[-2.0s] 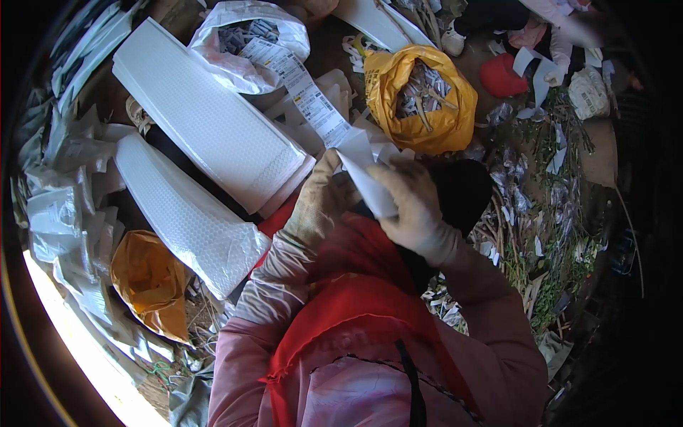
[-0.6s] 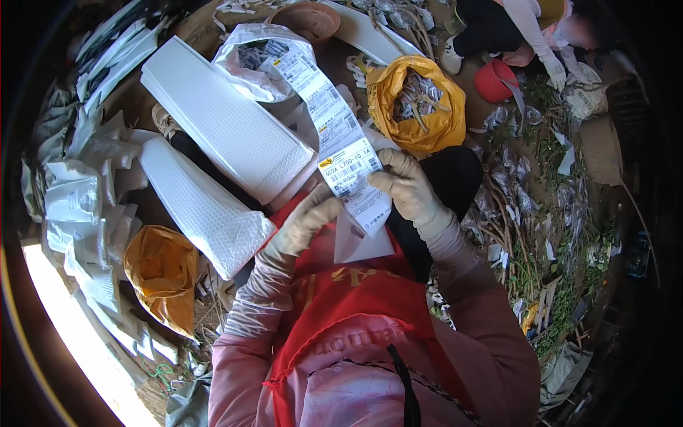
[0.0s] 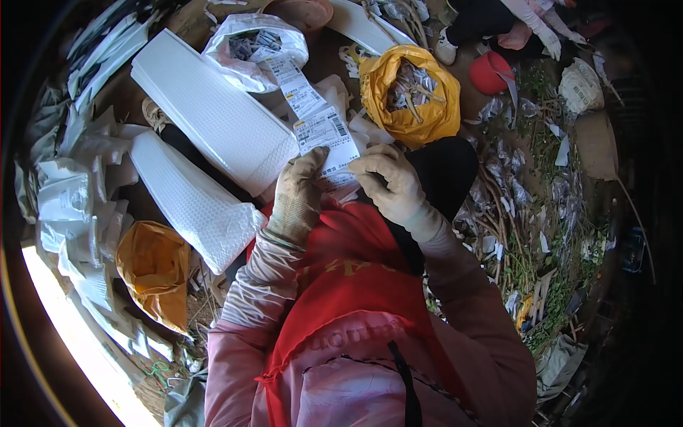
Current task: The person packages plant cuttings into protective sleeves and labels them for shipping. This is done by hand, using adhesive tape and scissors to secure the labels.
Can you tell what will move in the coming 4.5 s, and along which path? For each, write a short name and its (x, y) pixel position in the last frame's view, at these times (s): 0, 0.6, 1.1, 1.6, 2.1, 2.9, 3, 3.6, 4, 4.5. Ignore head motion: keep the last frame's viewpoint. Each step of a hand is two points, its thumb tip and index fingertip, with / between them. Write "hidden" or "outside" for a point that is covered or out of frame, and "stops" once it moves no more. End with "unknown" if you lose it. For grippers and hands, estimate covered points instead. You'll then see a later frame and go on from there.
printed shipping label: (339, 176) (452, 173) (195, 215) (183, 233) (157, 228) hidden hidden hidden hidden hidden
long white bubble mailer: (194, 203) (186, 198) (205, 229) (183, 232) (169, 256) (61, 247) (71, 215) hidden hidden hidden
left hand: (318, 151)/(330, 149) (260, 216)/(249, 201) (325, 247)/(321, 235) (249, 273)/(234, 243) (177, 250)/(179, 243) (49, 257)/(43, 256) (134, 177)/(128, 167) (244, 149)/(243, 126) stops
right hand: (359, 177)/(354, 167) (434, 104)/(425, 53) (194, 199)/(185, 182) (214, 239)/(218, 204) (200, 282)/(199, 263) (316, 130)/(316, 127) (356, 93)/(359, 95) (401, 86)/(400, 80) (397, 88)/(396, 75) (274, 40)/(267, 42)

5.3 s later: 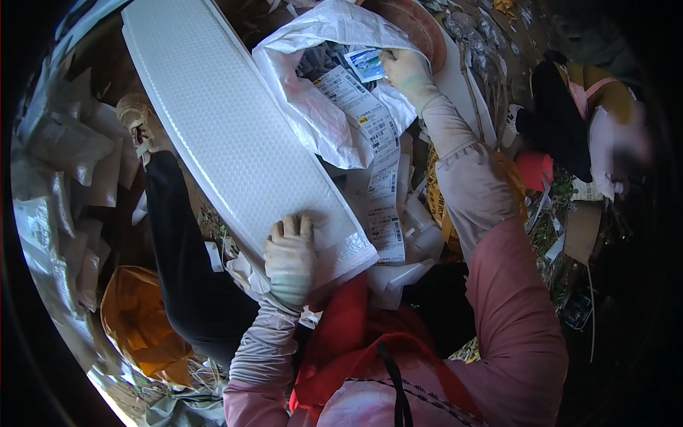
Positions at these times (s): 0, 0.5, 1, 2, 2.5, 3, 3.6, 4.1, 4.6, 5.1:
long white bubble mailer: (240, 144) (248, 146) (316, 188) (185, 224) (183, 223) (201, 226) (252, 260) (222, 263) (203, 286) (185, 284)
plant cuttings with plastic-wrapped roots: hidden hidden hidden (514, 295) (506, 297) (532, 298) (409, 359) (389, 354) (373, 367) (357, 369)
small blue and white sachet: (366, 65) (344, 288) hidden hidden hidden hidden hidden hidden hidden hidden
left hand: (305, 251)/(301, 219) (306, 255)/(298, 222) (322, 299)/(322, 263) (230, 320)/(215, 294) (225, 315)/(211, 288) (247, 322)/(233, 298) (314, 347)/(309, 335) (310, 349)/(303, 337) (306, 367)/(302, 363) (305, 351)/(306, 343)
right hand: (381, 55)/(380, 56) (342, 267)/(336, 260) (422, 367)/(427, 354) (496, 279)/(500, 271) (504, 290)/(509, 286) (531, 291)/(536, 285) (401, 368)/(404, 348) (368, 359)/(373, 335) (338, 370)/(340, 347) (301, 354)/(298, 335)

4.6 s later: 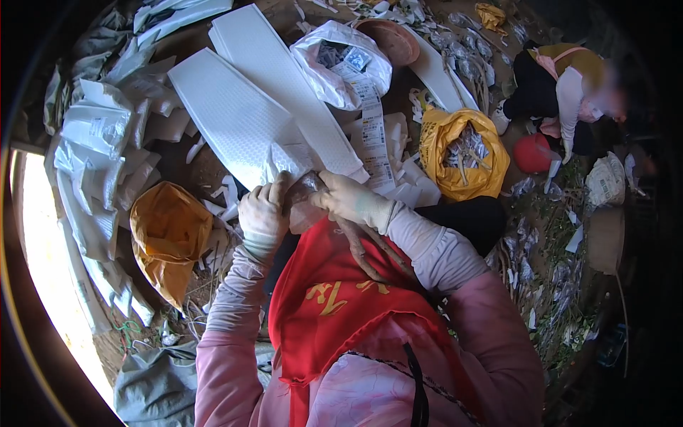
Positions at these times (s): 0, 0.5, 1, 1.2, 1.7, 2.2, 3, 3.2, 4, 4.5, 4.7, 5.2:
long white bubble mailer: (240, 123) (225, 138) (242, 141) (252, 137) (237, 129) (224, 122) (286, 150) (266, 149) (258, 148) (275, 175) (276, 177) (251, 177)
plant cuttings with plastic-wrapped roots: (347, 224) (334, 234) (360, 256) (363, 255) (355, 254) (341, 228) (368, 244) hidden hidden hidden hidden hidden
left hand: (286, 197)/(282, 171) (291, 205)/(294, 201) (290, 210)/(288, 213) (298, 207)/(285, 171) (299, 177)/(288, 163) (244, 145)/(239, 131) (355, 225)/(363, 192) (360, 249)/(364, 209) (269, 222)/(292, 198) (297, 244)/(295, 232) (297, 245)/(296, 232) (234, 238)/(230, 226)
right hand: (311, 200)/(318, 193) (285, 176)/(288, 176) (448, 349)/(463, 304) (441, 340)/(454, 307) (443, 344)/(441, 324) (452, 318)/(453, 302) (368, 261)/(373, 241) (310, 225)/(310, 209) (298, 182)/(295, 183) (300, 258)/(294, 250) (301, 262)/(297, 256) (334, 199)/(319, 156)

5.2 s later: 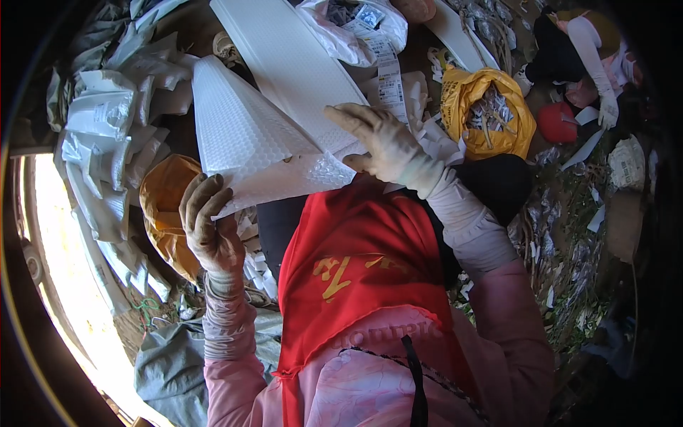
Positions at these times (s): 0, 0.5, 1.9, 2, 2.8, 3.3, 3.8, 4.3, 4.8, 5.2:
printed shipping label: hidden hidden (439, 156) (441, 167) (583, 194) (251, 144) (251, 168) (237, 162) (157, 192) hidden
long white bubble mailer: (254, 137) (255, 145) (257, 144) (257, 144) (257, 144) (258, 153) (259, 171) (258, 168) (195, 184) (42, 174)
left hand: (235, 203)/(230, 191) (248, 208)/(254, 214) (440, 132)/(439, 138) (429, 126)/(432, 131) (372, 166)/(356, 131) (342, 207)/(333, 201) (342, 230)/(347, 210) (265, 187)/(277, 183) (190, 271)/(171, 248) (46, 214)/(47, 219)
right hand: (349, 157)/(329, 109) (312, 174)/(330, 181) (457, 145)/(456, 124) (458, 159)/(471, 125) (608, 208)/(604, 156) (249, 121)/(244, 92) (247, 190)/(236, 169) (286, 202)/(277, 173) (272, 289)/(239, 237) (259, 127)/(249, 98)

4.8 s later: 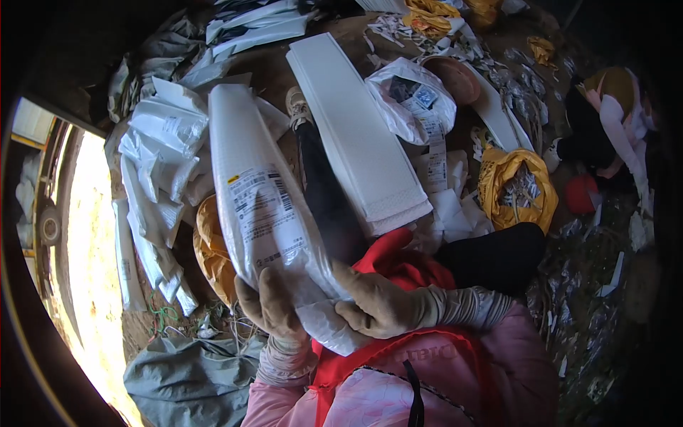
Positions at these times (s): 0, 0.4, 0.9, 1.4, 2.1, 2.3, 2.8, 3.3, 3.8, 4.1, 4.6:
long white bubble mailer: (267, 219) (108, 154) (156, 160) (156, 160) (156, 160) (156, 160) (156, 160) (156, 160) (156, 160) (156, 160) hidden
long white bubble mailer: (357, 130) (357, 130) (357, 130) (357, 123) (358, 129) (358, 129) (358, 128) (359, 130) (365, 130) (371, 137) (386, 135)
small clear plastic packet: hidden hidden hidden hidden hidden hidden (539, 184) (521, 181) (515, 183) hidden hidden
left hand: (273, 283)/(256, 262) (116, 191)/(111, 196) (381, 194)/(379, 172) (382, 187)/(389, 178) (374, 195)/(376, 167) (373, 194)/(378, 167) (367, 184)/(369, 171) (370, 180)/(373, 165) (384, 184)/(388, 166) (406, 190)/(400, 172) (427, 202)/(432, 179)
right hand: (341, 308)/(338, 261) (351, 189)/(347, 165) (478, 146)/(480, 148) (417, 80)/(418, 75) (533, 193)/(532, 197) (533, 192)/(535, 198) (553, 183)/(552, 181) (522, 189)/(526, 187) (519, 183)/(520, 183) (464, 195)/(466, 184) (414, 202)/(418, 203)

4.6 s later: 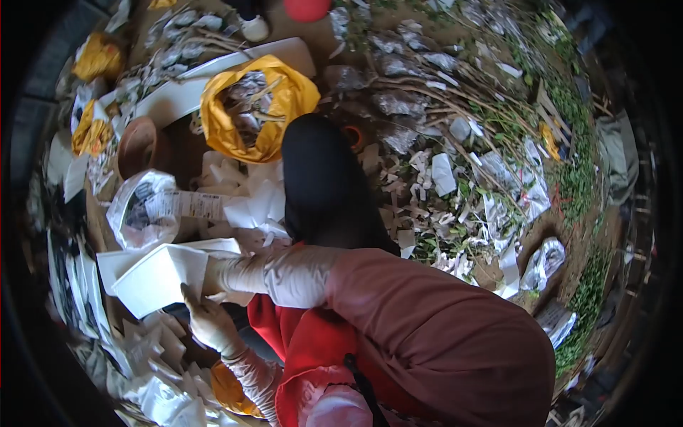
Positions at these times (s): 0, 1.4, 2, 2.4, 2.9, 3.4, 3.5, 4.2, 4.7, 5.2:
long white bubble mailer: (160, 278) (170, 306) (176, 309) (177, 311) (175, 315) (176, 304) (173, 310) (170, 326) (168, 341) (166, 346)
plant cuttings with plastic-wrapped roots: (379, 83) (385, 91) (396, 174) (396, 174) (396, 174) hidden hidden hidden hidden hidden
plant cuttings with plastic-wrapped roots: (432, 78) (432, 78) (432, 78) (427, 79) (432, 77) (236, 178) (209, 300) (222, 356) (227, 354) (206, 366)
left hand: (199, 298)/(181, 285) (187, 327)/(179, 321) (190, 328)/(181, 323) (193, 333)/(183, 327) (193, 332)/(183, 328) (196, 326)/(186, 320) (195, 327)/(186, 322) (215, 345)/(194, 335) (218, 348)/(195, 340) (216, 356)/(202, 371)
right hand: (211, 284)/(213, 279) (437, 108)/(442, 91) (445, 111)/(452, 97) (423, 91)/(441, 82) (440, 92)/(443, 84) (342, 201)/(302, 149) (313, 278)/(268, 234) (280, 316)/(235, 297) (269, 324)/(233, 302) (238, 351)/(214, 324)

